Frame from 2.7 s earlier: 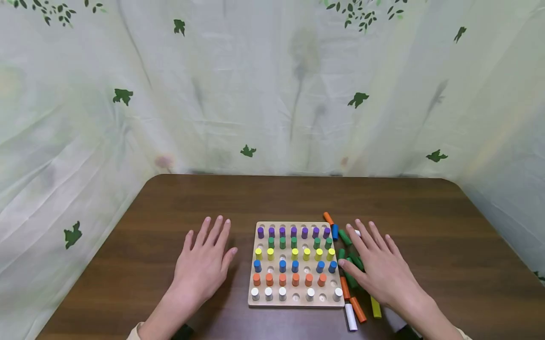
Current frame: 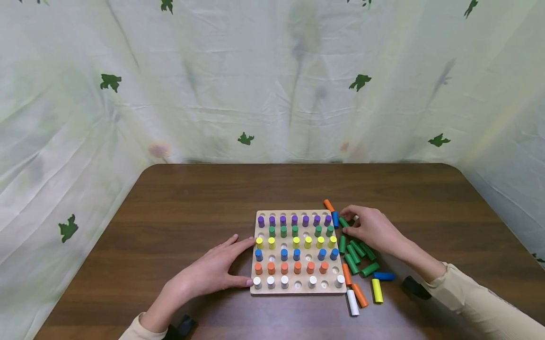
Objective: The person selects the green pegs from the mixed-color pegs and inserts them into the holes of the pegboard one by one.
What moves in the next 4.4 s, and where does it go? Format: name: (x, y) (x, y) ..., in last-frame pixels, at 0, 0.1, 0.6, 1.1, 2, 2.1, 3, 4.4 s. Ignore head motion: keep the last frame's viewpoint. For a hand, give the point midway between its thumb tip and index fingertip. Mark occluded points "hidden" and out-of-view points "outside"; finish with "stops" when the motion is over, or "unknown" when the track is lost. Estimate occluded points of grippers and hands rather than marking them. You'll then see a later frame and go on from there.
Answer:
green peg: (344, 223) (344, 223) (347, 223) (344, 215) (334, 205) (332, 205) (325, 210) (325, 210)
right hand: (334, 224) (334, 224) (337, 222) (335, 216) (325, 205) (324, 205) (318, 210) (333, 219)

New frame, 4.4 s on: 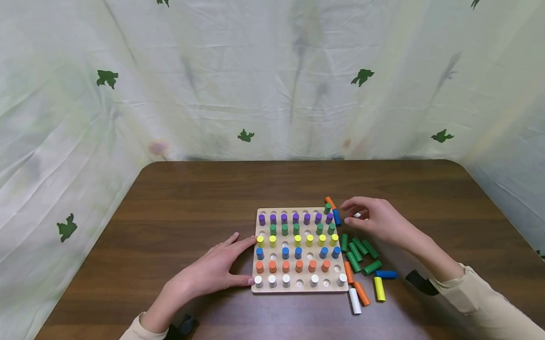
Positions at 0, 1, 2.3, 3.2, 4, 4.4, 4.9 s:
green peg: (344, 242) (344, 242) (346, 238) (349, 228) (349, 224) (347, 220) (344, 211)
right hand: (335, 216) (336, 240) (334, 241) (340, 230) (338, 223) (334, 218) (333, 209)

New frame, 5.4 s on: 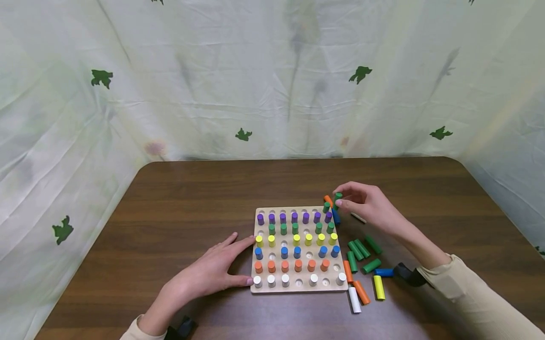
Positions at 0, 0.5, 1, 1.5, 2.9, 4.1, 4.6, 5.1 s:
green peg: (336, 200) (328, 197) (321, 200) (317, 205) stops
right hand: (327, 200) (320, 197) (312, 201) (308, 205) (309, 202) (345, 220) (359, 234) (363, 243)

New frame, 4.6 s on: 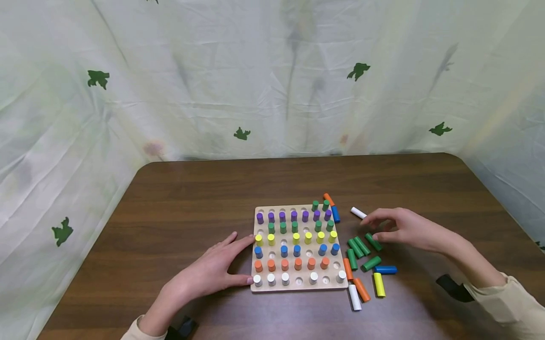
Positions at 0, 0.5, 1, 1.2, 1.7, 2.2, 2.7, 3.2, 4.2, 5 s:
green peg: (373, 242) (373, 242) (373, 241) (374, 240) (375, 240) (373, 230) (366, 222) (355, 215) (335, 200) (318, 196)
right hand: (358, 232) (362, 241) (363, 243) (364, 240) (362, 237) (359, 229) (353, 222) (345, 216) (327, 200) (310, 196)

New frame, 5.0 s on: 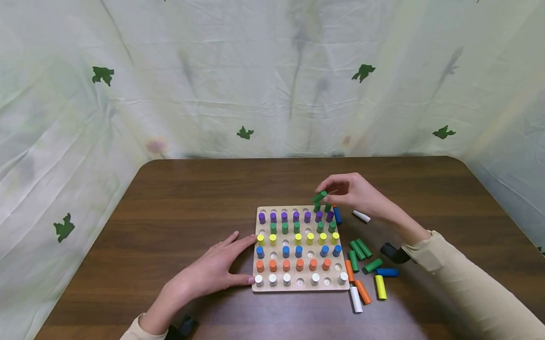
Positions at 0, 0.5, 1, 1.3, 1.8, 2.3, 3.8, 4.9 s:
green peg: (320, 196) (309, 201) (307, 205) stops
right hand: (312, 197) (303, 201) (300, 206) (297, 208) (301, 201) (316, 201) (348, 246) (352, 246)

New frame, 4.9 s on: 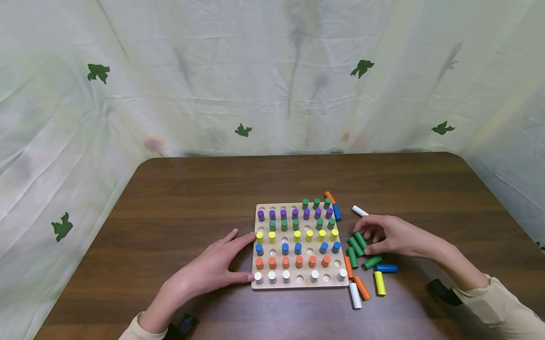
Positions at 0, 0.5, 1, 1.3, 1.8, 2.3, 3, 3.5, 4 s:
green peg: (361, 241) (363, 241) (360, 228) (347, 235) (347, 235) (346, 238) (347, 233) (348, 219) (336, 205)
right hand: (351, 242) (353, 239) (349, 228) (348, 228) (340, 233) (334, 238) (336, 232) (339, 216) (327, 205)

